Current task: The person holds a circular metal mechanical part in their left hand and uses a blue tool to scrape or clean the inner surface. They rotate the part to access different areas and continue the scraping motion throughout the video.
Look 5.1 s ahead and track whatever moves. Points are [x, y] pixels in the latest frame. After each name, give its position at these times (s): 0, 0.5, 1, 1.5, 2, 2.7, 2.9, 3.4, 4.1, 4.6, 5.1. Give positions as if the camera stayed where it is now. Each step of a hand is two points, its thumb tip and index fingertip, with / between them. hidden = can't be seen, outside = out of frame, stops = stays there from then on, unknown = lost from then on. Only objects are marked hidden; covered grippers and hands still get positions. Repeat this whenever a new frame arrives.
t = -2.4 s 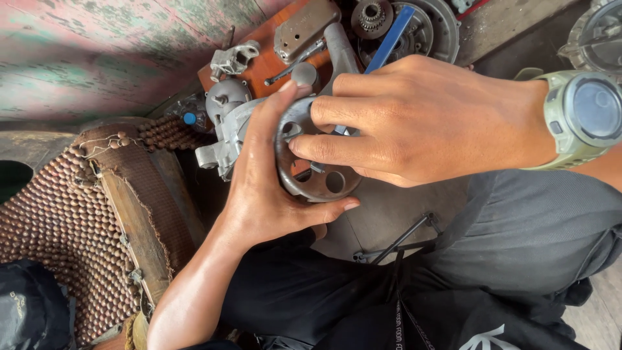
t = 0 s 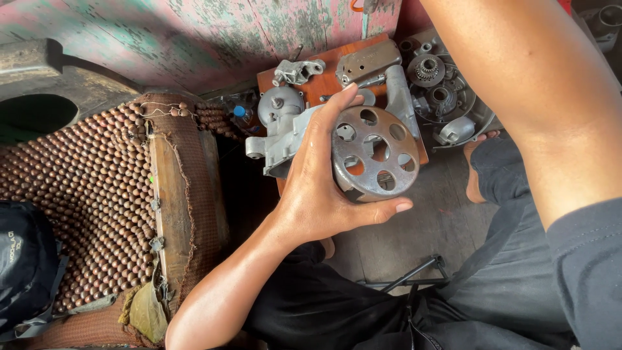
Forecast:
round metal clutch bell with holes: [374, 153] [374, 151] [384, 147] [399, 137] [404, 124] [398, 118] [386, 120] [374, 132] [372, 139] [376, 137] [379, 145]
blue-handled scraping tool: hidden hidden [447, 109] [452, 118] [466, 120] [498, 116] [499, 115] [492, 109] [473, 122] [462, 125] [460, 127]
left hand: [406, 207]/[351, 90] [405, 206]/[353, 91] [412, 195]/[362, 88] [420, 184]/[373, 77] [427, 168]/[368, 67] [415, 141]/[364, 71] [377, 119]/[367, 86] [345, 118]/[364, 98] [343, 119]/[363, 98] [344, 118]/[373, 104] [339, 126]/[373, 102]

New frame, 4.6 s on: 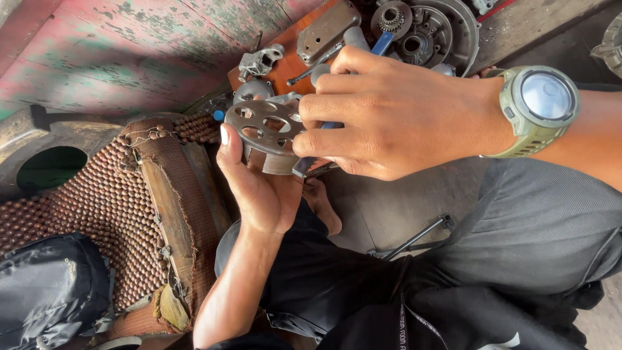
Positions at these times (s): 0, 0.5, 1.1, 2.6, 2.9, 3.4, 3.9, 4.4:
round metal clutch bell with holes: [272, 133] [280, 139] [286, 143] [304, 149] [295, 146] [300, 148] [304, 150] [308, 152]
blue-handled scraping tool: [343, 104] [343, 106] [341, 136] [341, 137] [342, 149] [342, 151] [346, 157] [348, 158]
left hand: [222, 128]/[267, 99] [223, 135]/[266, 97] [222, 136]/[275, 93] [244, 134]/[293, 113] [236, 130]/[288, 100] [241, 131]/[299, 101] [241, 133]/[303, 99] [255, 143]/[297, 106]
right hand: [327, 152]/[309, 143] [323, 153]/[309, 146] [321, 173]/[304, 170] [310, 174]/[300, 180] [309, 188]/[304, 193] [310, 187]/[302, 194] [309, 190]/[301, 198] [310, 193]/[296, 198]

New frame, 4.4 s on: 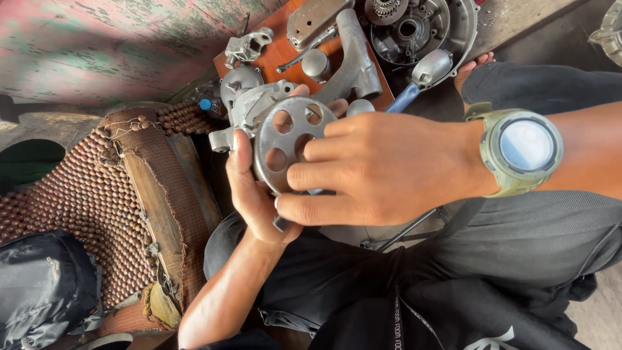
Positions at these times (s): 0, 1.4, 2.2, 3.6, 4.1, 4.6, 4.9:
round metal clutch bell with holes: [302, 148] [319, 154] stops
blue-handled scraping tool: [347, 156] [345, 130] [344, 145] [343, 147] [343, 140] [342, 130] [342, 146]
left hand: [244, 139]/[289, 98] [260, 132]/[323, 103] [260, 132]/[321, 105] [259, 134]/[317, 99] [262, 133]/[316, 98] [263, 135]/[322, 117] [261, 134]/[315, 96]
right hand: [306, 194]/[291, 199] [301, 161]/[284, 163] [302, 171]/[290, 172] [301, 175]/[290, 174] [299, 165]/[290, 166] [302, 156]/[282, 155] [302, 166]/[288, 170]

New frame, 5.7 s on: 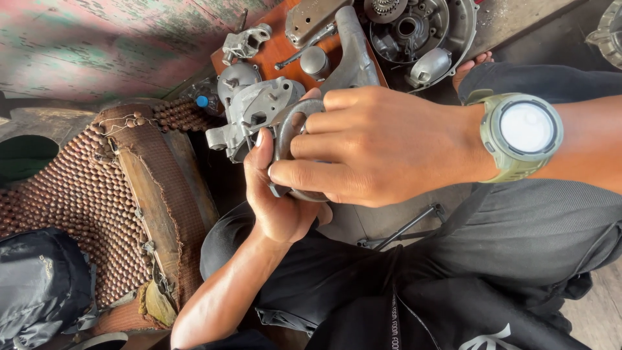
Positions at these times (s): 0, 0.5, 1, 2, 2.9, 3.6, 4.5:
round metal clutch bell with holes: [317, 151] [317, 151] [313, 149] [312, 150] [308, 151] [306, 151] [304, 148]
blue-handled scraping tool: [345, 142] [343, 130] [343, 120] [343, 133] [342, 118] [337, 119] [336, 112]
left hand: [259, 130]/[315, 96] [259, 132]/[315, 114] [257, 130]/[315, 109] [252, 126]/[309, 105] [249, 130]/[311, 106] [247, 131]/[301, 115] [243, 129]/[295, 115]
right hand: [304, 165]/[285, 166] [306, 153]/[282, 153] [309, 145]/[281, 142] [313, 149]/[276, 149] [318, 144]/[272, 135] [306, 144]/[267, 135] [305, 138]/[264, 132]

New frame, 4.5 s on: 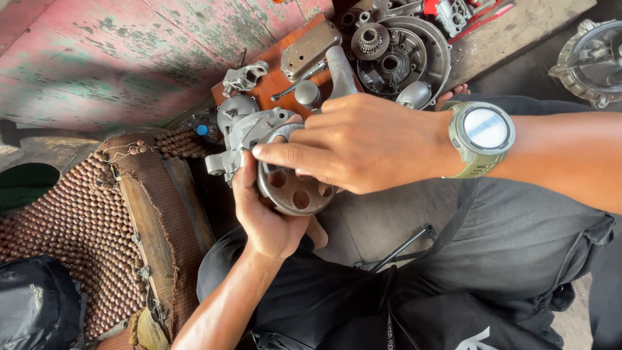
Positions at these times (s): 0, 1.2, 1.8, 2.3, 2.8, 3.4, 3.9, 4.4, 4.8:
blue-handled scraping tool: [325, 138] [324, 152] [323, 138] [325, 151] [324, 147] [327, 148] [325, 158] [328, 148] [319, 133]
left hand: [244, 154]/[289, 141] [243, 153]/[293, 140] [240, 155]/[290, 129] [241, 154]/[287, 143] [242, 155]/[288, 144] [243, 154]/[293, 145] [242, 156]/[294, 131] [237, 158]/[282, 142] [235, 159]/[288, 160]
right hand: [298, 161]/[263, 156] [302, 167]/[263, 169] [298, 162]/[264, 155] [305, 161]/[264, 166] [304, 160]/[262, 164] [305, 162]/[269, 167] [306, 168]/[267, 178] [299, 171]/[271, 172] [292, 173]/[276, 170]

